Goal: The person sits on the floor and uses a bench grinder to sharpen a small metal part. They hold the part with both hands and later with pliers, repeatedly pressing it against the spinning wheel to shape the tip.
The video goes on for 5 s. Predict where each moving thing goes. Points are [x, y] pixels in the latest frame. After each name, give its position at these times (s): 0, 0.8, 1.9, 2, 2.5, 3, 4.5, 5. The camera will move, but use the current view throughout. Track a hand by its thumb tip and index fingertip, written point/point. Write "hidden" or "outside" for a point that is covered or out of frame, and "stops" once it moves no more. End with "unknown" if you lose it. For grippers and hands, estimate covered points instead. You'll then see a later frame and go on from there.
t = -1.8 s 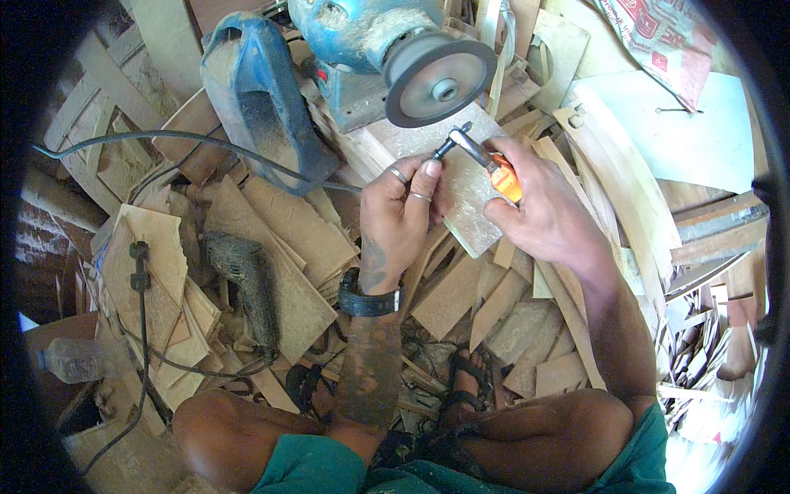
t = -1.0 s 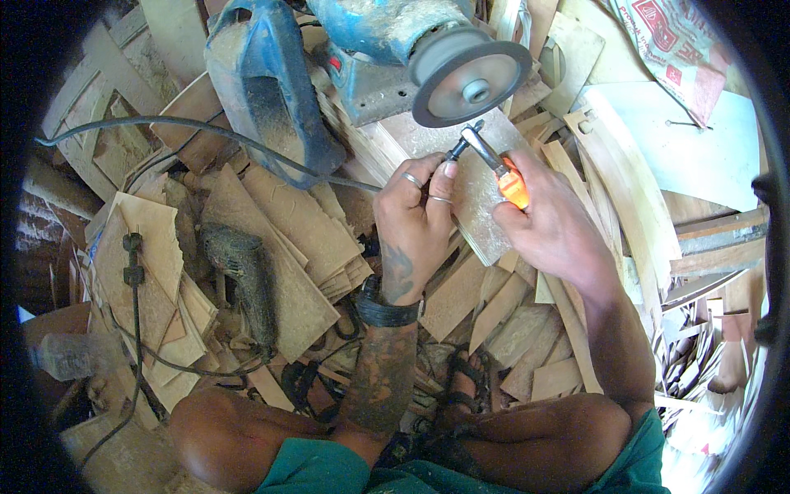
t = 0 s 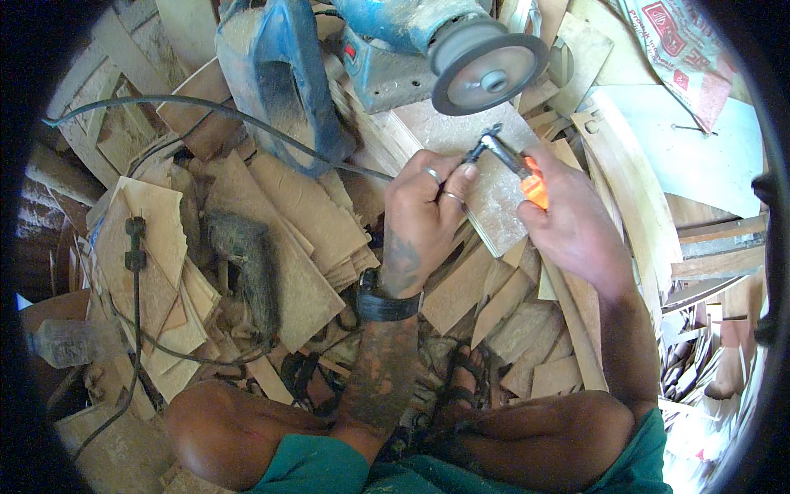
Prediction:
orange-handled pliers: [527, 178] [593, 281] [487, 293] [492, 290] [492, 293] [522, 282] hidden hidden
small dark metal bit: [481, 144] [579, 251] [475, 275] [479, 270] [479, 274] [512, 259] hidden hidden
left hand: [471, 169]/[463, 157] [436, 240]/[443, 265] [468, 315]/[460, 320] [476, 320]/[468, 325] [489, 331]/[479, 334] [490, 340]/[482, 338] [439, 321]/[427, 310] [406, 440]/[381, 425]
right hand: [528, 198]/[533, 160] [581, 289]/[590, 273] [485, 303]/[498, 288] [486, 304]/[498, 288] [487, 304]/[495, 288] [501, 296]/[513, 281] [367, 405]/[354, 405] [367, 403]/[357, 407]

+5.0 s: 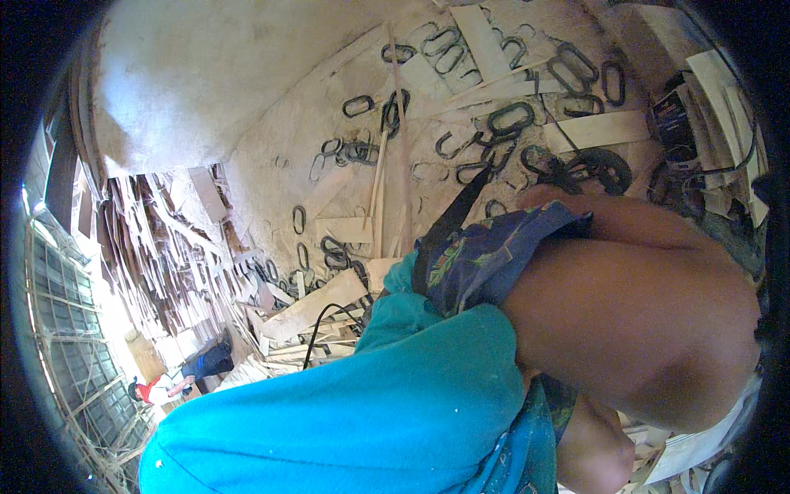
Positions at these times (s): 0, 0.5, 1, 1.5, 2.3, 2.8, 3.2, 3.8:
left hand: [620, 370]/[647, 356] [600, 438]/[655, 410] [606, 406]/[644, 389] [586, 375]/[605, 365] [563, 366]/[576, 359] [564, 398]/[573, 392] [566, 405]/[573, 399] [589, 437]/[593, 431]
right hand: [522, 211]/[519, 198] [527, 207]/[522, 197] [529, 206]/[525, 199] [532, 215]/[528, 210] outside unknown

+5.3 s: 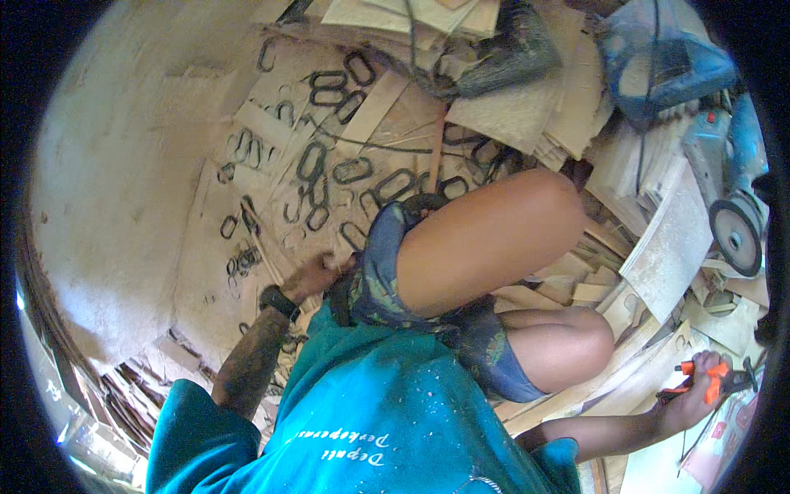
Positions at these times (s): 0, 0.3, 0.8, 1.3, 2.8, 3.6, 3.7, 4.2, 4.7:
orange-handled pliers: [713, 384] [710, 380] [660, 302] [655, 267] [659, 222] [661, 212] [666, 221] [663, 217] [661, 217]
small dark metal bit: [750, 375] [743, 378] [688, 255] [682, 230] [683, 192] [678, 179] stops
left hand: [350, 265]/[334, 259] [280, 260]/[295, 254] [610, 257]/[605, 214] [666, 243]/[659, 224] [673, 178]/[665, 189] [669, 165]/[663, 176] stops
right hand: [699, 364]/[712, 353] [699, 365]/[714, 348] [644, 303]/[658, 297] [638, 266]/[646, 264] [649, 224]/[655, 231] [649, 210]/[652, 217] [652, 222]/[653, 224] stops

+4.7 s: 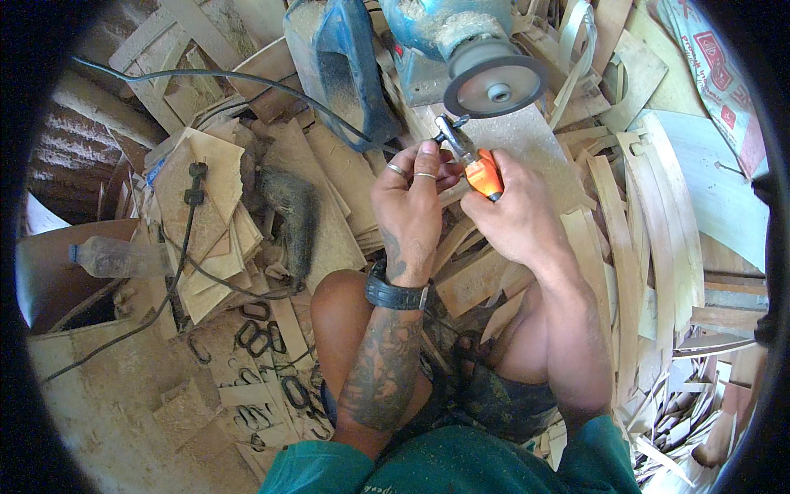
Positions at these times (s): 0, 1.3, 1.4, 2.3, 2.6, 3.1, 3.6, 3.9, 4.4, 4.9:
left hand: [427, 143]/[443, 149] [448, 148]/[440, 146] [452, 148]/[442, 148] [446, 156]/[432, 143] [448, 150]/[434, 138] [441, 152]/[431, 140] stops

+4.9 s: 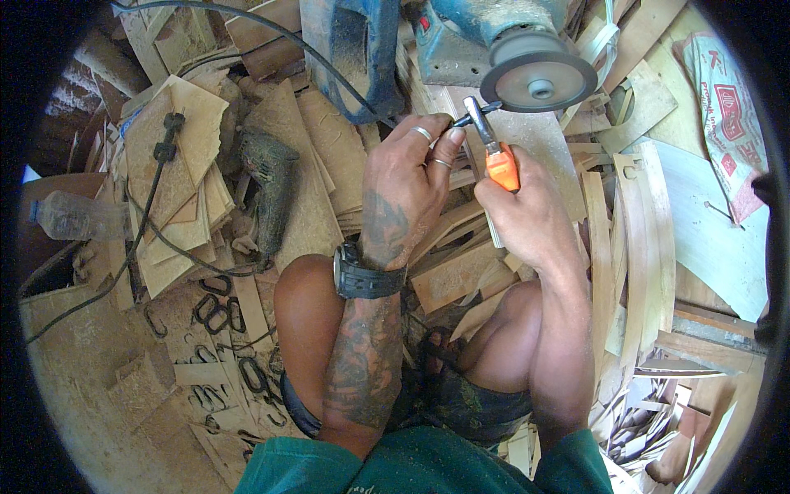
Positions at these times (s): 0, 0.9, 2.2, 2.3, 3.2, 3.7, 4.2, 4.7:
orange-handled pliers: [499, 158] [498, 158] [490, 160] [490, 159] [503, 182] [539, 205] [558, 215] [557, 224]
small dark metal bit: [476, 115] [476, 114] [469, 119] [469, 118] [479, 142] [527, 155] [548, 159] [543, 166]
left hand: [459, 133]/[448, 124] [459, 134]/[448, 126] [462, 139]/[446, 129] [461, 139]/[445, 130] [470, 164]/[453, 148] [404, 88]/[401, 70] [432, 99]/[422, 73] [446, 115]/[441, 77]
right hand: [485, 179]/[492, 173] [486, 180]/[495, 174] [482, 181]/[490, 176] [481, 180]/[490, 175] [488, 205]/[497, 191] [511, 234]/[521, 214] [528, 240]/[540, 219] [529, 251]/[543, 225]

